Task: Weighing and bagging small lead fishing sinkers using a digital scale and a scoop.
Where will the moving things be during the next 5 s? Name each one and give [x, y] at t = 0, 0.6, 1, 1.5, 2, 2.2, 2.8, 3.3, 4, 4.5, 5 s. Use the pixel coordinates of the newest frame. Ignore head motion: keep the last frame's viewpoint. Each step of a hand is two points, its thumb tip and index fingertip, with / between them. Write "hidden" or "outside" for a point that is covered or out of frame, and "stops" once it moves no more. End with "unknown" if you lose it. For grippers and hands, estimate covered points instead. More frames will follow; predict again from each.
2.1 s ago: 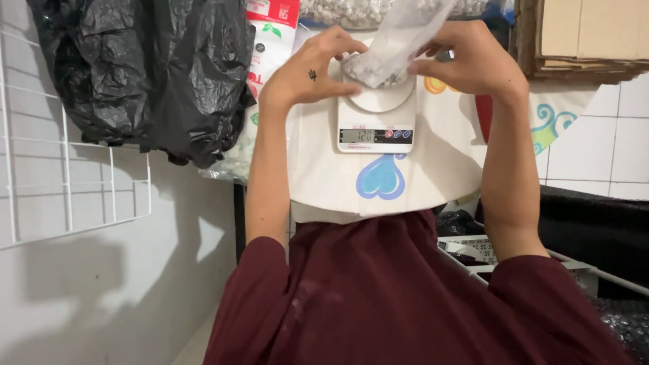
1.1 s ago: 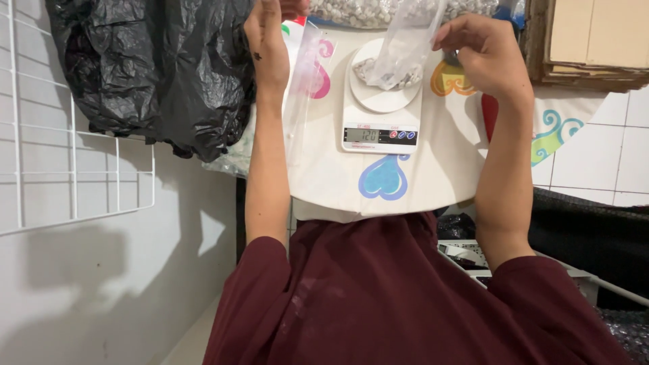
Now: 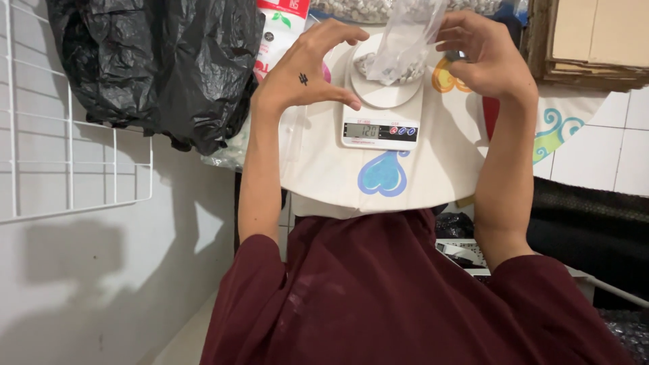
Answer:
small clear plastic bag of sinkers: [396, 54] [401, 54] [405, 35] [413, 31] [409, 60] [417, 74] [412, 63] [413, 83] [396, 46] [396, 43] [391, 47]
left hand: [363, 107]/[367, 40] [387, 97]/[388, 52] [375, 0]/[391, 20] [417, 33]/[417, 18] [417, 65]/[419, 55] [415, 85]/[416, 76] [410, 69]/[401, 72] [412, 92]/[415, 88] [396, 48]/[398, 42] [386, 36]/[402, 35] [381, 20]/[401, 41]
right hand: [453, 58]/[431, 32] [420, 73]/[421, 26] [434, 8]/[440, 8] [422, 21]/outside [425, 29]/[414, 16] outside [408, 44]/[394, 28] outside [415, 37]/[412, 21] [421, 30]/[417, 23] [424, 18]/[414, 12]

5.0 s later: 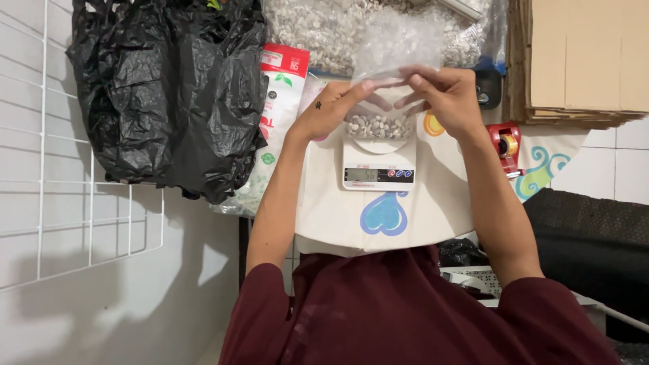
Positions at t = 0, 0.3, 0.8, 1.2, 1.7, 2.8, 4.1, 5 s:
small clear plastic bag of sinkers: [383, 105] [386, 103] [386, 96] [388, 90] [388, 89] [390, 90] [386, 93] [384, 96]
left hand: [373, 85]/[391, 99] [374, 78]/[388, 57] [376, 15]/[387, 18] outside/[390, 7] outside [387, 23]/[392, 5] [380, 51]/[379, 14] [367, 58]/[378, 45]
right hand: [411, 79]/[401, 72] [408, 74]/[403, 57] [425, 37]/[415, 33] [459, 24]/[475, 2] outside [431, 29]/[436, 14] [449, 44]/[428, 28] [417, 62]/[409, 49]

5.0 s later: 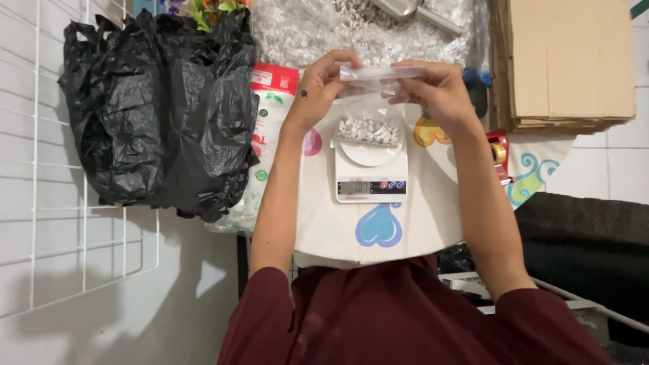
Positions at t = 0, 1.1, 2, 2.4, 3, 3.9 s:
left hand: [353, 79]/[362, 67] [359, 76]/[355, 38] [361, 65]/[351, 33] [360, 76]/[363, 51] [351, 85]/[369, 78] [360, 88]/[368, 59]
right hand: [402, 80]/[393, 68] [391, 87]/[396, 75] [395, 84]/[393, 68] [395, 78]/[393, 68] [401, 84]/[392, 79] [390, 93]/[391, 81]

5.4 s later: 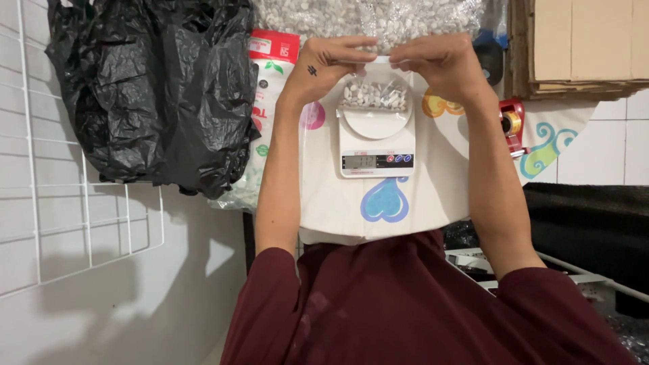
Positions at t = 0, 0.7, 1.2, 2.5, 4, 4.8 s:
small clear plastic bag of sinkers: [375, 88] [376, 89] [377, 88] [375, 83] [395, 65] [378, 90]
left hand: [363, 66]/[375, 55] [350, 72]/[375, 66] [369, 71]/[373, 60] [376, 75]/[382, 68] [388, 64]/[362, 82] [373, 74]/[358, 97]
right hand: [401, 61]/[394, 61] [404, 73]/[388, 70] [394, 66]/[393, 55] [393, 53]/[385, 58] [418, 56]/[420, 44] [397, 84]/[400, 80]

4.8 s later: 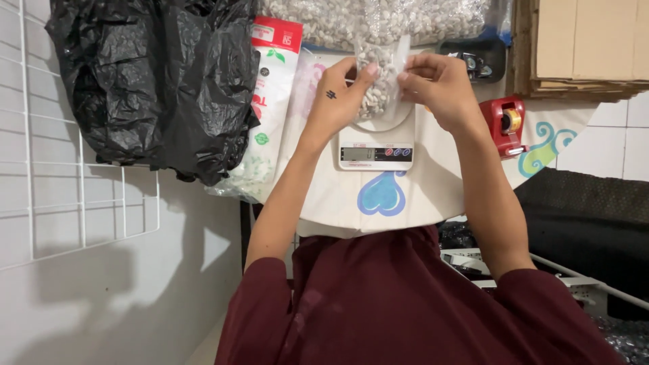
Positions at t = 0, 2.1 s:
small clear plastic bag of sinkers: [379, 81] [378, 96]
left hand: [375, 64]/[359, 87] [328, 26]/[333, 41]
right hand: [398, 76]/[402, 72] outside/[647, 35]

